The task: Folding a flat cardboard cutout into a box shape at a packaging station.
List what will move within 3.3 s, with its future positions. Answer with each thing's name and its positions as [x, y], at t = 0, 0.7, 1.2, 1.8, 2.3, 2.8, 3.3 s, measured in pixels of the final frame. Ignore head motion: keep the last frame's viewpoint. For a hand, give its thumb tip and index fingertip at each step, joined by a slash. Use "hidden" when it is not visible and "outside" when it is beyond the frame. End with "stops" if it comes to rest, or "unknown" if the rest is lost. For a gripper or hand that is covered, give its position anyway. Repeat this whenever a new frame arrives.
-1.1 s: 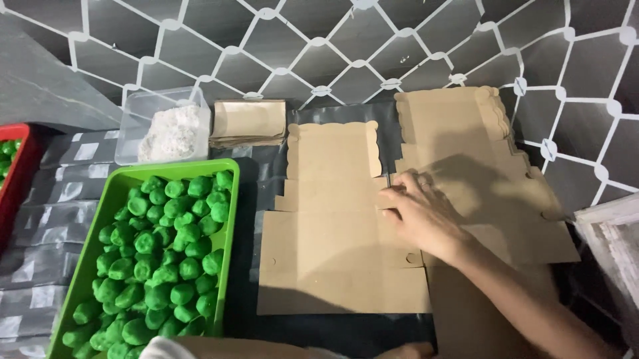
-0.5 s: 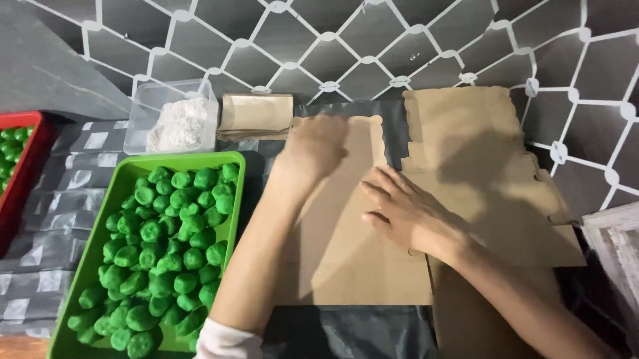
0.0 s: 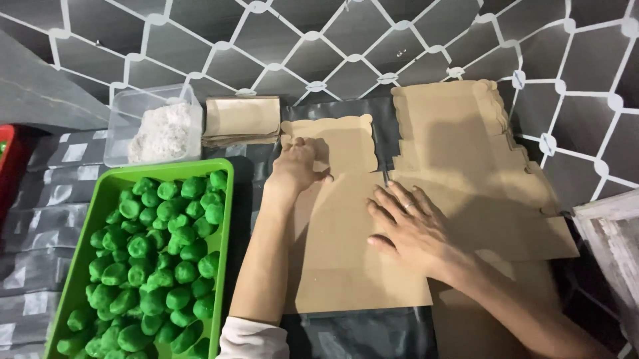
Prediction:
flat brown cardboard box cutout: [337, 216] [339, 217] [340, 217] [341, 218] [348, 223] stops
left hand: [327, 177]/[311, 148] [307, 175]/[286, 144] [306, 155]/[305, 148] [303, 158]/[296, 146] [301, 162]/[303, 135] [306, 175]/[297, 132] [308, 186]/[307, 137]
right hand: [368, 243]/[368, 205] [342, 220]/[341, 191] [338, 214]/[335, 186] [306, 171]/[302, 154] [315, 175]/[321, 170] [307, 165]/[309, 154] [307, 173]/[310, 168]

